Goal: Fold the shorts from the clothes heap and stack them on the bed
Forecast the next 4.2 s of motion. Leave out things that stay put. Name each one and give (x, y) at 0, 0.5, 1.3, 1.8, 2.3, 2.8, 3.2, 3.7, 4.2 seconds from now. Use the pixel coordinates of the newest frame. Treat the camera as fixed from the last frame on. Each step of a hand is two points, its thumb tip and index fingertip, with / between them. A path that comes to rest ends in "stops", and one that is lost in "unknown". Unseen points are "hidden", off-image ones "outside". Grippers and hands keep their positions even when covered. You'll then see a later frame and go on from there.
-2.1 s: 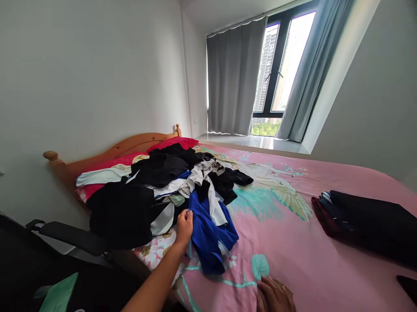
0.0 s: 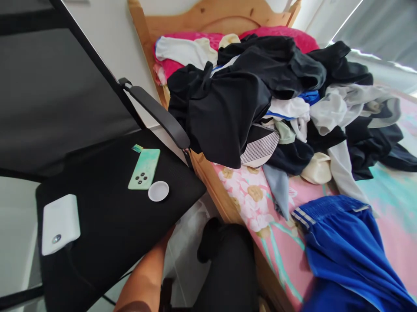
black thermos with red and white stopper: hidden hidden hidden hidden hidden outside outside outside (139, 282)

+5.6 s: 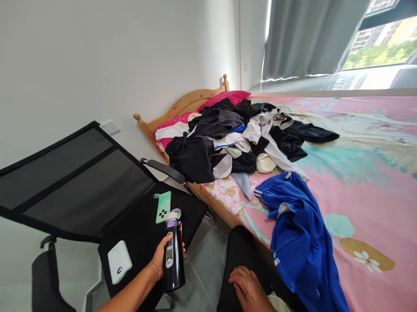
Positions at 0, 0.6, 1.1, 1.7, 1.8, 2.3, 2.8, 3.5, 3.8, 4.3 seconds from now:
black thermos with red and white stopper: (173, 255) (174, 254) (174, 254) (175, 253) (175, 252) (176, 252) (176, 252) (184, 245) (211, 273) (213, 276)
left hand: (174, 234)/(182, 243) (174, 235)/(182, 243) (174, 234)/(182, 240) (175, 234)/(183, 242) (175, 234)/(183, 241) (176, 234)/(184, 241) (175, 234)/(183, 241) (190, 244)/(183, 233) (218, 288)/(214, 255) (209, 284)/(215, 254)
right hand: (239, 283)/(230, 285) (239, 282)/(230, 284) (238, 281)/(230, 284) (239, 281)/(230, 284) (239, 281)/(230, 284) (239, 282)/(231, 284) (239, 282)/(231, 284) (235, 280)/(229, 276) (220, 294)/(218, 264) (220, 291)/(215, 266)

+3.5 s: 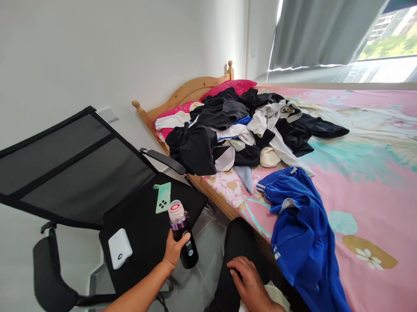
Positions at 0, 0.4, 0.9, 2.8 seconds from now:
black thermos with red and white stopper: (183, 236) (209, 263) (212, 267) hidden
left hand: (189, 235)/(182, 224) (217, 279)/(213, 246) (208, 276)/(215, 247) unknown
right hand: (233, 270)/(227, 266) (218, 284)/(216, 255) (218, 280)/(213, 257) unknown

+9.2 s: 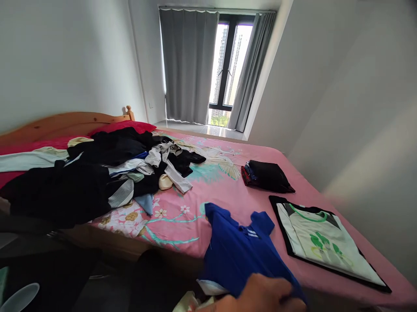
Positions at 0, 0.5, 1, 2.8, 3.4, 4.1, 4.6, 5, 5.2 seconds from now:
blue shorts with white stripes: (244, 251) (245, 249) (221, 213) (208, 228) (216, 237) (209, 240) (231, 219) (231, 193) (230, 204)
left hand: (299, 305)/outside (288, 297)/(279, 307) (164, 206)/(168, 203) unknown

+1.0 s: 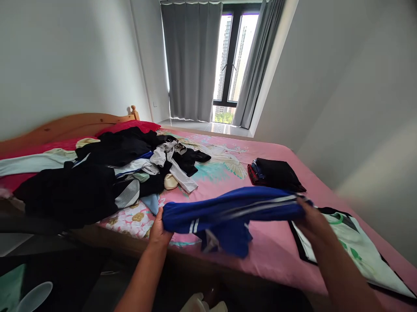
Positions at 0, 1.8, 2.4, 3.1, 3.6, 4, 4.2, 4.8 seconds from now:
blue shorts with white stripes: (228, 217) (215, 232) (223, 241) (216, 246) (240, 227) (242, 200) (240, 211) (236, 174)
right hand: (296, 196)/(295, 199) (250, 244)/(251, 240) (257, 249)/(253, 251) (253, 253)/(245, 236) (326, 222)/(309, 200) (371, 164)/(346, 147) (367, 175)/(340, 164) (305, 141)/(297, 138)

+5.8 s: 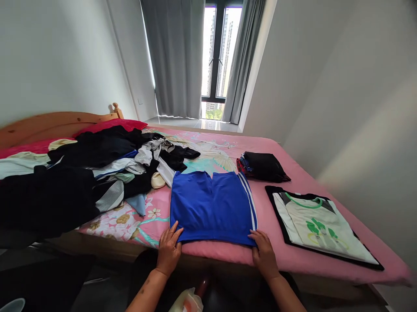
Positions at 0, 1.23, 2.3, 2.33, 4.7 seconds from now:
blue shorts with white stripes: (212, 208) (214, 208) (216, 227) (215, 226) (316, 245)
left hand: (176, 242)/(184, 229) (180, 244)/(186, 232) (186, 211)/(189, 208) (190, 215)/(192, 211) (214, 245)/(217, 242)
right hand: (258, 247)/(248, 237) (257, 245)/(249, 232) (237, 211)/(237, 219) (232, 216)/(233, 223) unknown

